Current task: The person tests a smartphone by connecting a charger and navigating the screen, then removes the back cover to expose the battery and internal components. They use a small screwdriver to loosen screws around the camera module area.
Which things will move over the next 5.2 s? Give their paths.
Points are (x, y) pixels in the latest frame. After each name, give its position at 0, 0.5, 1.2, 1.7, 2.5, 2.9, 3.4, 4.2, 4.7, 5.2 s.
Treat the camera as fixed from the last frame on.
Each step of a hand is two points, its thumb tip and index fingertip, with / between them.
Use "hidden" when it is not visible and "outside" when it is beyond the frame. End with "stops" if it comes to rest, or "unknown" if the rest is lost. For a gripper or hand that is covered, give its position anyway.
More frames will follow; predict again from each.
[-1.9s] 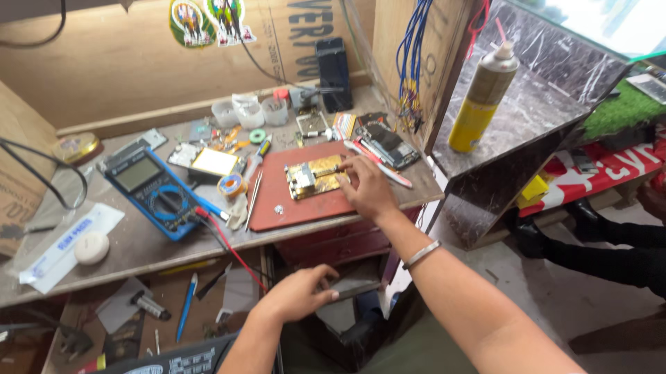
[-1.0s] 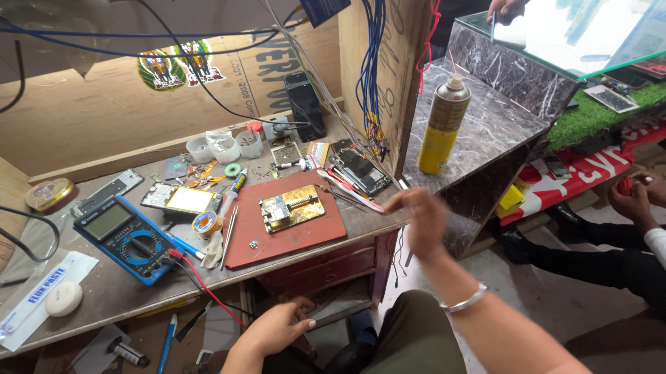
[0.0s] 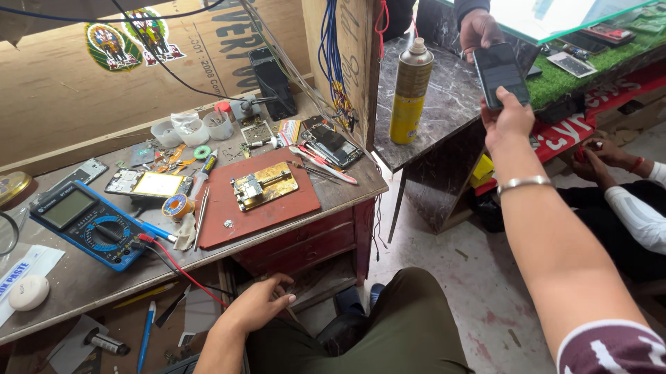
light blue smartphone: (501, 76) (439, 207) (305, 244) (301, 243) (301, 244) (294, 238) (293, 237) (286, 244) (287, 253) (284, 252)
left hand: (294, 298)/(292, 281) (338, 288)/(341, 272) (287, 243)/(327, 236) (283, 240)/(321, 234) (283, 239)/(324, 236) (276, 238)/(315, 226) (276, 237)/(315, 227) (281, 248)/(301, 226) (277, 261)/(302, 226) (259, 248)/(300, 233)
right hand: (502, 75)/(506, 73) (468, 186)/(467, 181) (354, 237)/(364, 210) (322, 305)/(324, 282) (326, 293)/(334, 242) (322, 299)/(324, 268) (312, 300)/(315, 264) (329, 295)/(340, 256) (378, 236)/(384, 223) (359, 193)/(366, 188)

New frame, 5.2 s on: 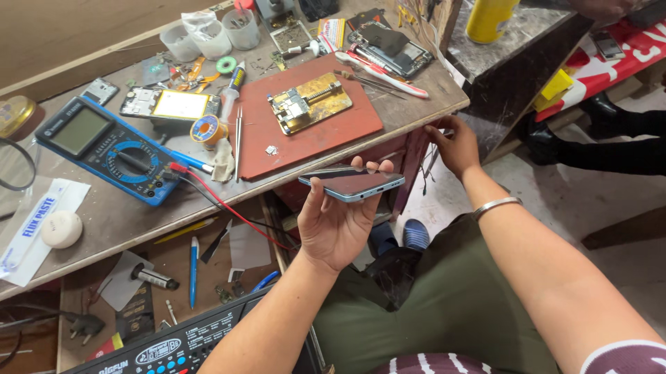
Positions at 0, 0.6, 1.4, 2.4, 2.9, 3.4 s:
light blue smartphone: (352, 182) (349, 181) (348, 175) (341, 172) (335, 171) (335, 164)
charging cable with teal plug: (433, 152) (479, 180) (461, 186) (409, 215) (414, 210) (403, 216)
left hand: (312, 179)/(358, 161) (311, 178)/(356, 157) (310, 175)/(354, 140) (310, 176)/(339, 133) (332, 194)/(330, 128) (320, 188)/(351, 141)
right hand: (417, 114)/(425, 109) (477, 187)/(485, 183) (467, 195)/(482, 156) (399, 225)/(395, 216) (405, 216)/(402, 212) (390, 225)/(395, 216)

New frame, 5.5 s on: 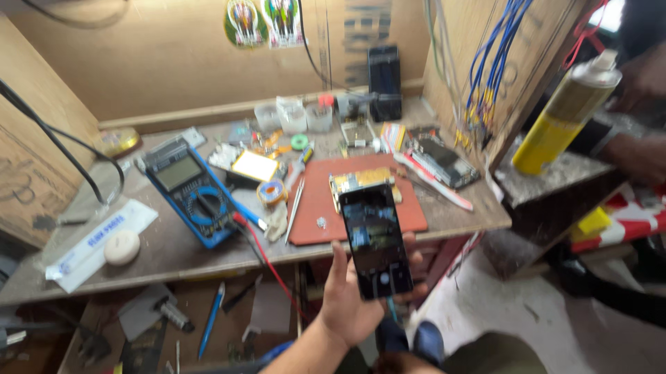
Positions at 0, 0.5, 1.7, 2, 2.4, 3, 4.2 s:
charging cable with teal plug: (399, 317) (405, 333) (407, 329) (406, 329) (405, 329) (405, 328) (399, 316)
left hand: (330, 243)/(397, 232) (332, 240)/(398, 235) (342, 246)/(404, 243) (336, 245)/(403, 242) (329, 242)/(406, 244) (328, 241)/(405, 243) (324, 240)/(389, 232)
right hand: (363, 373)/(358, 363) outside/(364, 369) outside/(369, 371) outside/(369, 372) outside/(369, 372) outside/(368, 370) (389, 363)/(383, 354)

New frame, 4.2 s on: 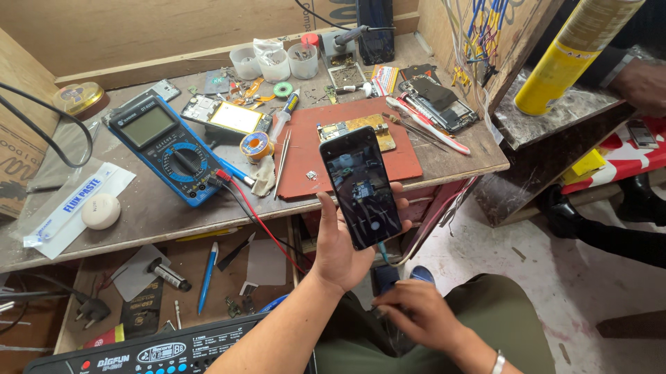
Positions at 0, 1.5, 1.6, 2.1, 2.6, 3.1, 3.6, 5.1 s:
right hand: (385, 307)/(379, 300) (358, 224)/(397, 152) (357, 225)/(395, 154) (372, 209)/(382, 187) (374, 208)/(376, 191) (361, 229)/(387, 166) (360, 229)/(387, 173) (374, 211)/(381, 193)

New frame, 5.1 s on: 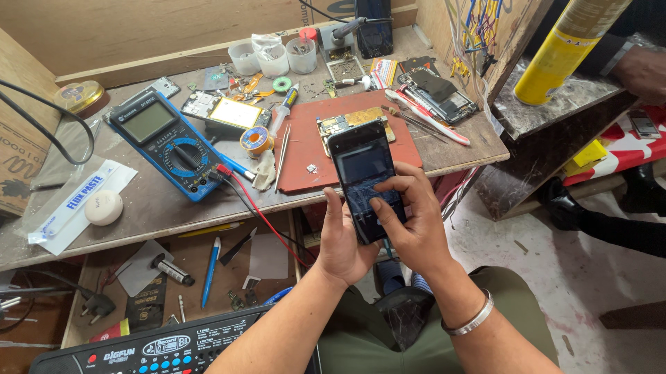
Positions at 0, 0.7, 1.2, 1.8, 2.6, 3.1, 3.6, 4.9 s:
right hand: (375, 203)/(382, 185) (365, 215)/(385, 166) (365, 215)/(386, 166) (367, 213)/(383, 170) (372, 212)/(390, 173) (374, 204)/(376, 186) (370, 210)/(387, 166) (387, 206)/(399, 176)

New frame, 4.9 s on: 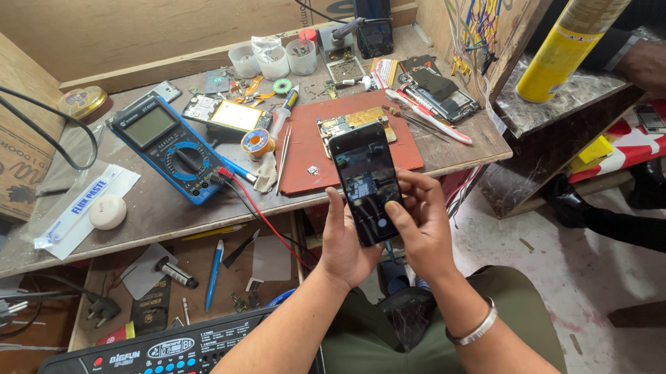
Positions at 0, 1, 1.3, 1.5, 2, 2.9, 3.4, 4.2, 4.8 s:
left hand: (325, 187)/(385, 181) (320, 186)/(393, 181) (319, 186)/(392, 179) (320, 187)/(389, 176) (319, 189)/(388, 178) (319, 188)/(390, 178) (334, 185)/(405, 182) (332, 184)/(401, 179) (331, 188)/(404, 187)
right hand: (389, 207)/(400, 176) (408, 214)/(414, 180) (433, 229)/(435, 206) (458, 240)/(444, 235) (386, 260)/(382, 255) (423, 293)/(418, 304) (432, 113)/(364, 135) (491, 141)/(439, 159) (422, 220)/(426, 195)

